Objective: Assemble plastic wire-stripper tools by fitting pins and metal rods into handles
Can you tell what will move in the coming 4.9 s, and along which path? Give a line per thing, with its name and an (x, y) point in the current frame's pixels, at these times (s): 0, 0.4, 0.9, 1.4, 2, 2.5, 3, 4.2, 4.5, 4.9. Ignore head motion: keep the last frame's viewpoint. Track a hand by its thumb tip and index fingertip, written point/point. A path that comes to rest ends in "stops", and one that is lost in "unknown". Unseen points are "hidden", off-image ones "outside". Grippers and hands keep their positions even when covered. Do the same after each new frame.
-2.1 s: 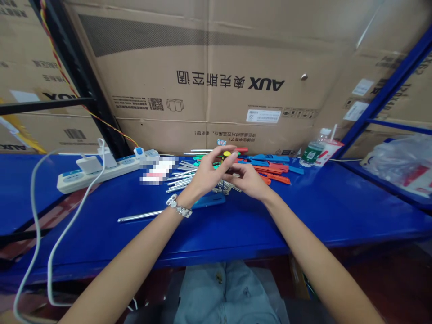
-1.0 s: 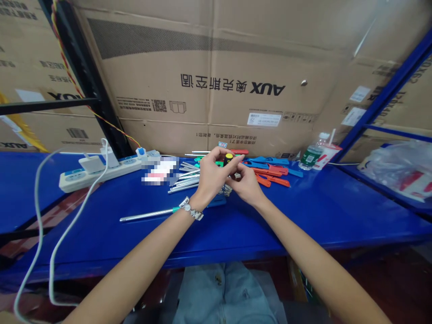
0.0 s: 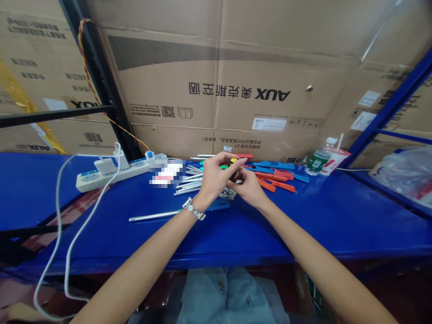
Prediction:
black and yellow screwdriver: (232, 172) (233, 172) (231, 174) (229, 177) (232, 177) (237, 179) (264, 194) (260, 200) stops
blue-handled tool with metal rod: (208, 207) (208, 207) (208, 207) (208, 207) (209, 202) (209, 204) (212, 206) (222, 147) stops
left hand: (247, 158)/(241, 161) (246, 160)/(240, 159) (246, 161)/(239, 160) (226, 172)/(229, 173) (224, 208)/(224, 201) (224, 208)/(224, 200) (225, 213)/(225, 202) (213, 148)/(217, 149) (215, 153)/(218, 154) (211, 159)/(214, 158)
right hand: (220, 181)/(234, 183) (223, 184)/(232, 185) (223, 182)/(233, 185) (224, 184)/(223, 186) (220, 181)/(226, 181) (225, 182)/(232, 184) (254, 186)/(266, 196) (240, 153)/(238, 149) (240, 154)/(239, 149) (237, 155)/(233, 149)

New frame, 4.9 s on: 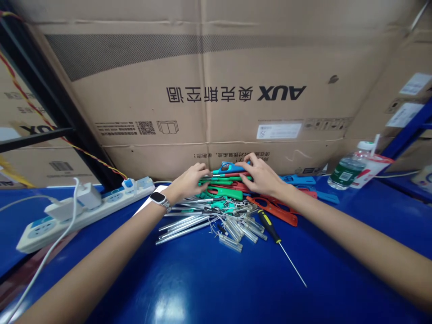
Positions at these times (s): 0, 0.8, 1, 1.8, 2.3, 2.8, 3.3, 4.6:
blue-handled tool with metal rod: (223, 168) (220, 179) stops
green plastic handle shell: (224, 192) (217, 193) (214, 202) (217, 264) (221, 264) (220, 267) (215, 272) (215, 272)
green plastic handle shell: (220, 182) (220, 185) (222, 190) (213, 195) (216, 197) (220, 213) stops
left hand: (208, 182)/(212, 178) (213, 196)/(212, 181) (207, 212)/(207, 198) (213, 282)/(206, 258) (218, 282)/(212, 258) (218, 284)/(209, 259) (195, 226)/(196, 222) (201, 216)/(207, 209)
right hand: (241, 174)/(235, 166) (235, 192)/(234, 194) (240, 191)/(235, 190) (229, 190)/(226, 189) (230, 187)/(226, 187) (238, 196)/(226, 184) (225, 243)/(231, 241) (219, 220)/(220, 220)

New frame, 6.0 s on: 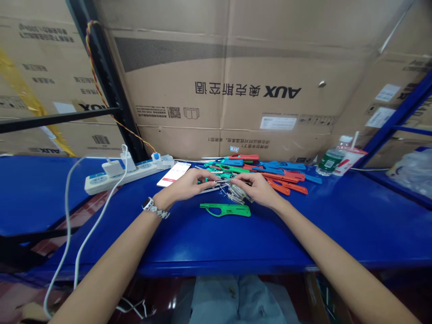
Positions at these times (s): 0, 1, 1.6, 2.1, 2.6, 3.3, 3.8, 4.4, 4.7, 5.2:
left hand: (217, 183)/(220, 183) (225, 188)/(227, 185) (224, 184)/(221, 184) (225, 186)/(222, 187) (226, 184)/(224, 184) (227, 187)/(226, 185) (223, 188)/(225, 188) (222, 183)/(232, 180) (220, 182)/(223, 181) (221, 187)/(219, 187)
right hand: (231, 180)/(231, 187) (226, 187)/(226, 196) (225, 186)/(225, 191) (225, 188)/(225, 189) (225, 182)/(231, 189) (226, 187)/(234, 190) (227, 189)/(230, 189) (227, 188)/(228, 186) (234, 194)/(233, 181) (242, 188)/(236, 184)

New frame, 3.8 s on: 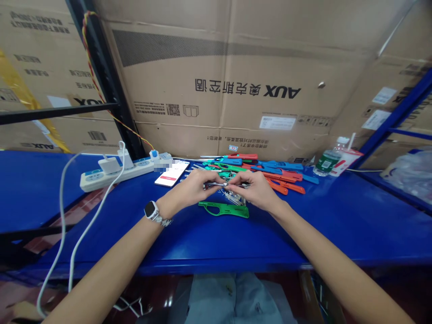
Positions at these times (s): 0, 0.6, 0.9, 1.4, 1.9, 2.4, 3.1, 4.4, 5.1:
metal rod with wired insert: (215, 184) (215, 180) (211, 182) (212, 185) (209, 196) (208, 198) (205, 199) (210, 202) hidden
left hand: (222, 187)/(224, 187) (221, 182)/(231, 179) (219, 181)/(222, 180) (220, 185)/(218, 186) (214, 198)/(214, 199) (213, 200)/(213, 201) (217, 211)/(217, 204) (222, 206)/(224, 206) (220, 204)/(223, 212)
right hand: (226, 187)/(229, 188) (226, 187)/(227, 184) (233, 193)/(232, 180) (240, 187)/(235, 183) (231, 191)/(227, 188) (232, 205)/(229, 201) (224, 212)/(223, 211) (229, 210)/(226, 212) (233, 212)/(225, 210)

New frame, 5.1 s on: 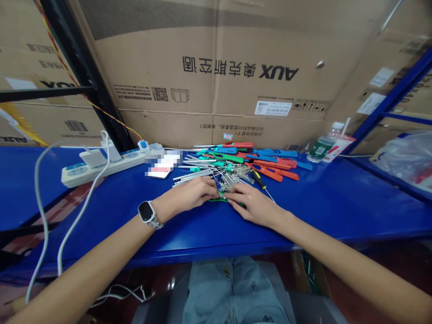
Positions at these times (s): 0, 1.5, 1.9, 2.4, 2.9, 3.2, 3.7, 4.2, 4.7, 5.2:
green plastic handle shell: (220, 198) (227, 199) (228, 201) (226, 203) (225, 200) (225, 199) (218, 192) stops
metal rod with wired insert: hidden (170, 200) (171, 200) (166, 205) (165, 204) (166, 203) (193, 189) stops
left hand: (215, 194)/(218, 202) (218, 205)/(224, 206) (218, 206)/(226, 205) (224, 203)/(225, 197) (223, 202)/(224, 196) (223, 201)/(223, 194) (203, 193)/(206, 189) (201, 189)/(207, 192) (197, 189)/(204, 191) (197, 190)/(207, 191)
right hand: (228, 201)/(220, 199) (229, 195)/(227, 193) (232, 199)/(228, 197) (231, 200)/(227, 196) (231, 198)/(223, 192) (227, 205)/(224, 194) (235, 196)/(226, 188) stops

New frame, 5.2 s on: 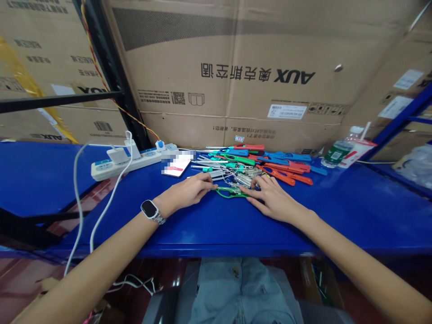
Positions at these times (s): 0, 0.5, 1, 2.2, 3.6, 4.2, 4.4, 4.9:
metal rod with wired insert: (206, 188) (188, 187) (188, 188) (187, 189) (190, 185) stops
left hand: (210, 189)/(220, 190) (216, 190)/(218, 193) (215, 191)/(217, 194) (218, 192)/(223, 191) stops
right hand: (247, 198)/(238, 189) (233, 189)/(229, 189) (231, 188)/(232, 193) (231, 188)/(232, 191) (237, 193)/(234, 193) (238, 189)/(234, 195) (236, 190)/(236, 197) (243, 201)/(231, 195)

